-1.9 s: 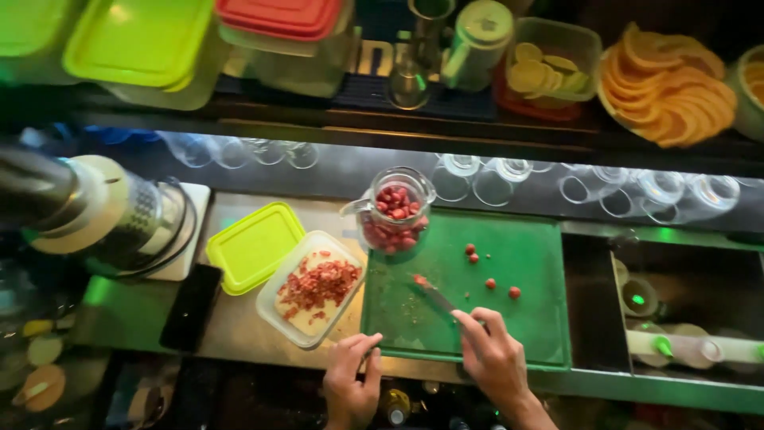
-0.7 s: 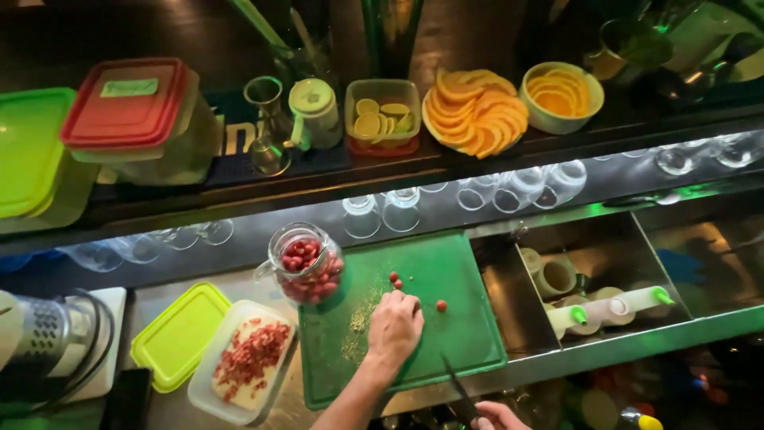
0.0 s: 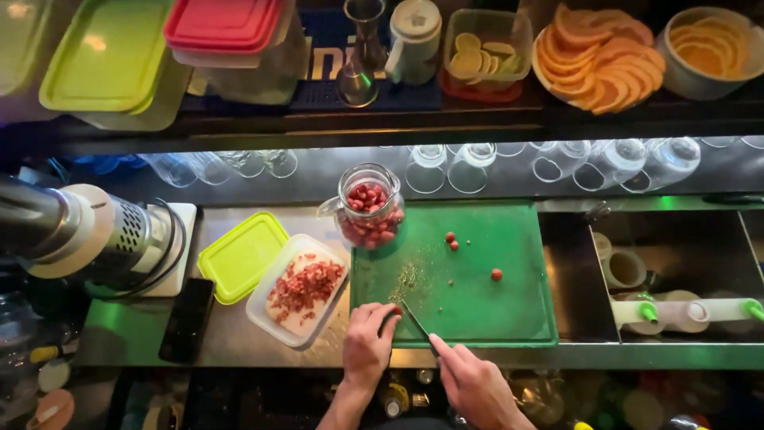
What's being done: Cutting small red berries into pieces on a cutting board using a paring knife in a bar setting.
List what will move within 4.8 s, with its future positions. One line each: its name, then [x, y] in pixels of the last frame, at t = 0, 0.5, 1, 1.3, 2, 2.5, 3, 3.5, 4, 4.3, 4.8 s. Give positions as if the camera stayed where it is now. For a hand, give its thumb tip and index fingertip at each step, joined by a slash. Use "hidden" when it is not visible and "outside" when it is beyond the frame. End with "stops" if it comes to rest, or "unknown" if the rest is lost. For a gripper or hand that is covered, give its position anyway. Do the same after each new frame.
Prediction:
paring knife: [423, 331] [416, 329] [423, 335] [445, 329] [428, 330] [442, 336] [430, 338] [424, 332] [430, 328] [434, 332] [434, 325]
left hand: [398, 318]/[395, 306] [396, 314]/[396, 309] [392, 306]/[399, 296] [388, 328]/[397, 319] [404, 315]/[400, 308] [410, 315]/[402, 310] [410, 316]/[407, 306] [409, 315]/[404, 307] [390, 302]/[396, 284] [400, 318]/[398, 310] [404, 317]/[404, 309]
right hand: [441, 365]/[432, 335] [433, 358]/[421, 331] [448, 364]/[433, 343] [467, 360]/[453, 337] [457, 362]/[439, 333] [473, 372]/[454, 341] [448, 372]/[440, 341] [442, 361]/[430, 336] [451, 357]/[439, 333] [456, 357]/[442, 331] [465, 347]/[447, 327]

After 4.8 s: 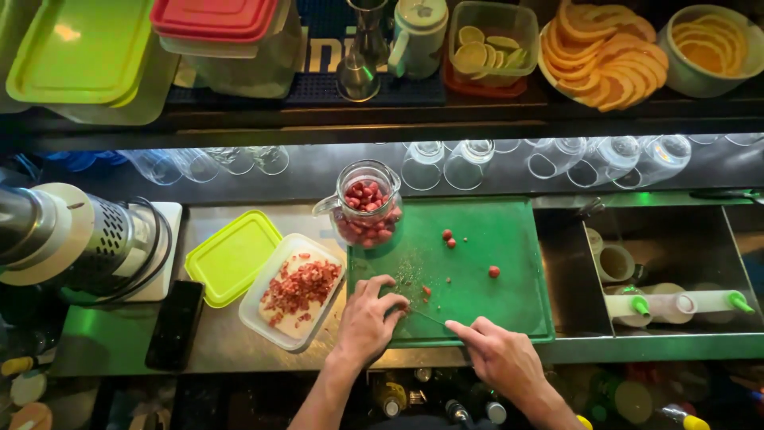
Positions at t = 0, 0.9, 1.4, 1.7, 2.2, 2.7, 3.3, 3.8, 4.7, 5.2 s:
paring knife: [434, 320] [426, 321] [444, 325] [428, 322] [422, 327] [419, 317] [415, 315] [420, 311] [340, 293] [458, 323]
small red berry: [405, 309] [403, 312] [408, 307] [408, 305] [407, 307] [408, 308] [403, 300] [405, 292] [316, 269] hidden
left hand: [404, 313]/[404, 305] [405, 313]/[402, 308] [408, 311]/[402, 305] [404, 311]/[400, 299] [406, 312]/[403, 303] [406, 313]/[400, 301] [403, 311]/[399, 303] [385, 306]/[382, 299] [344, 346]/[345, 337] [361, 330]/[362, 319]
right hand: [467, 341]/[448, 322] [461, 344]/[438, 321] [476, 362]/[459, 329] [446, 358]/[438, 329] [440, 367]/[431, 333] [435, 358]/[428, 325] [434, 352]/[424, 322] [442, 340]/[432, 314] [360, 308]/[353, 307] [491, 337]/[478, 320]

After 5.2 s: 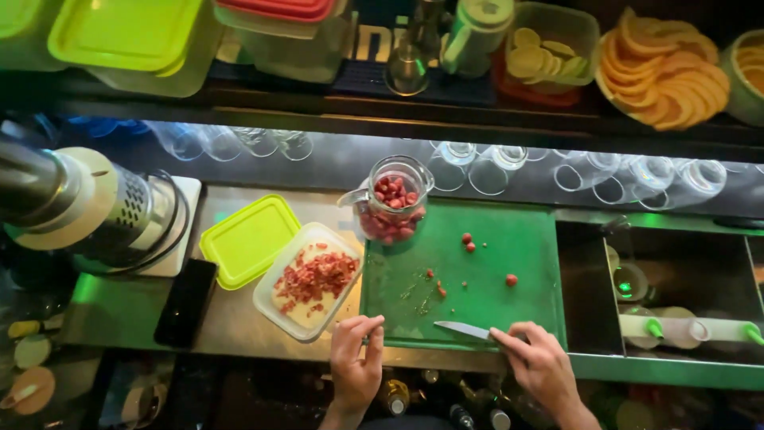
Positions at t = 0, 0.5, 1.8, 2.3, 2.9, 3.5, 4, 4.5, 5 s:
paring knife: [472, 331] [447, 273] [501, 360] [484, 347] [457, 326] [448, 330] [453, 332] [476, 329] [455, 336]
small red berry: [467, 239] [467, 239] hidden hidden [429, 304] stops
left hand: [379, 331]/[381, 319] [365, 339]/[368, 327] [468, 250]/[485, 237] unknown
right hand: [504, 348]/[493, 330] [469, 297]/[464, 278] [521, 392]/[517, 382] unknown

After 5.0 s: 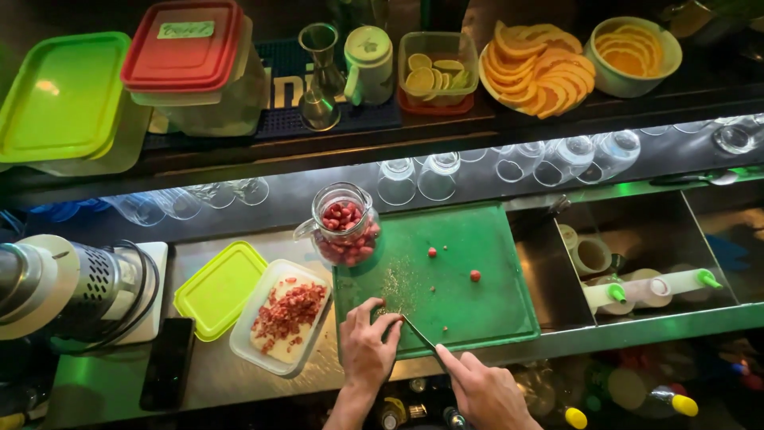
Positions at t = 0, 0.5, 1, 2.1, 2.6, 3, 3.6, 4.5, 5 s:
paring knife: [426, 342] [424, 340] [442, 347] [436, 333] [428, 335] [428, 329] [426, 342] [418, 336] hidden
left hand: [400, 325]/[397, 315] [399, 323]/[394, 316] [404, 321]/[402, 310] [410, 317]/[404, 308] [407, 318]/[402, 310] [400, 316]/[393, 307] [392, 333]/[383, 313] [387, 335]/[388, 326] unknown
right hand: [452, 375]/[441, 342] [455, 375]/[437, 347] [469, 379]/[456, 349] [458, 365]/[447, 339] [451, 364]/[440, 338] [448, 362]/[439, 331] [453, 369]/[437, 345] [446, 354]/[428, 337] [454, 348]/[432, 326]

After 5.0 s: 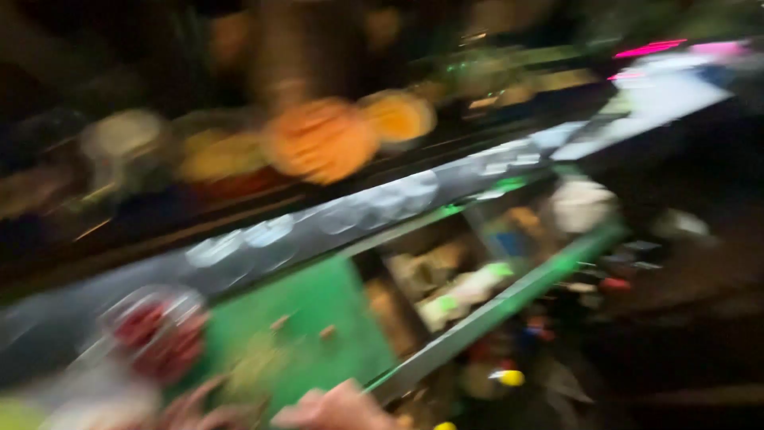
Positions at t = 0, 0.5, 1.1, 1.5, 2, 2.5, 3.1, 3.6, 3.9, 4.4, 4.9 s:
paring knife: hidden hidden [287, 422] [286, 422] [283, 425] outside outside outside outside outside outside
right hand: [328, 422]/[300, 409] [364, 377]/[345, 362] [326, 424]/[298, 417] [323, 416]/[297, 414] outside/[298, 426] outside outside outside outside outside outside

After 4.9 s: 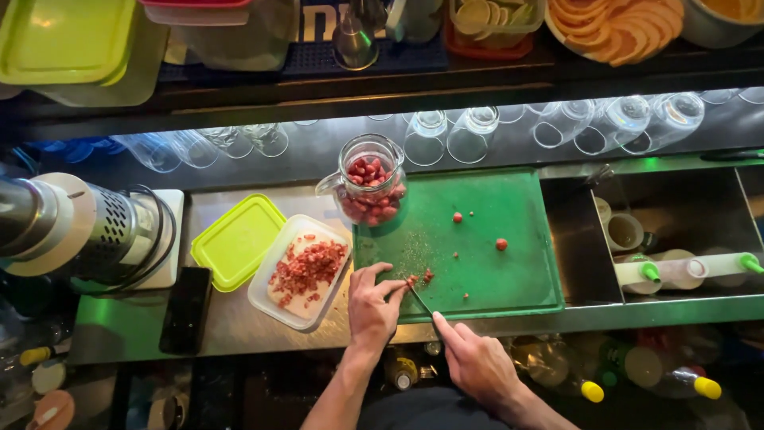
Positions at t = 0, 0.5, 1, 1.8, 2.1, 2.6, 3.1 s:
paring knife: [426, 308] [434, 310] [437, 290] [344, 262] [384, 288] [444, 272] [432, 247]
small red berry: [413, 279] [414, 279] [420, 272] [317, 251] hidden hidden hidden
left hand: [406, 286]/[403, 280] [409, 284]/[403, 279] [381, 281]/[388, 269] [357, 323]/[364, 309] [336, 331]/[342, 318] [362, 308]/[368, 295] [345, 328]/[351, 313]
right hand: [446, 345]/[434, 312] [457, 355]/[447, 320] [458, 323]/[446, 294] [365, 279]/[358, 264] [411, 299]/[400, 309] [469, 292]/[463, 276] [458, 271]/[452, 249]

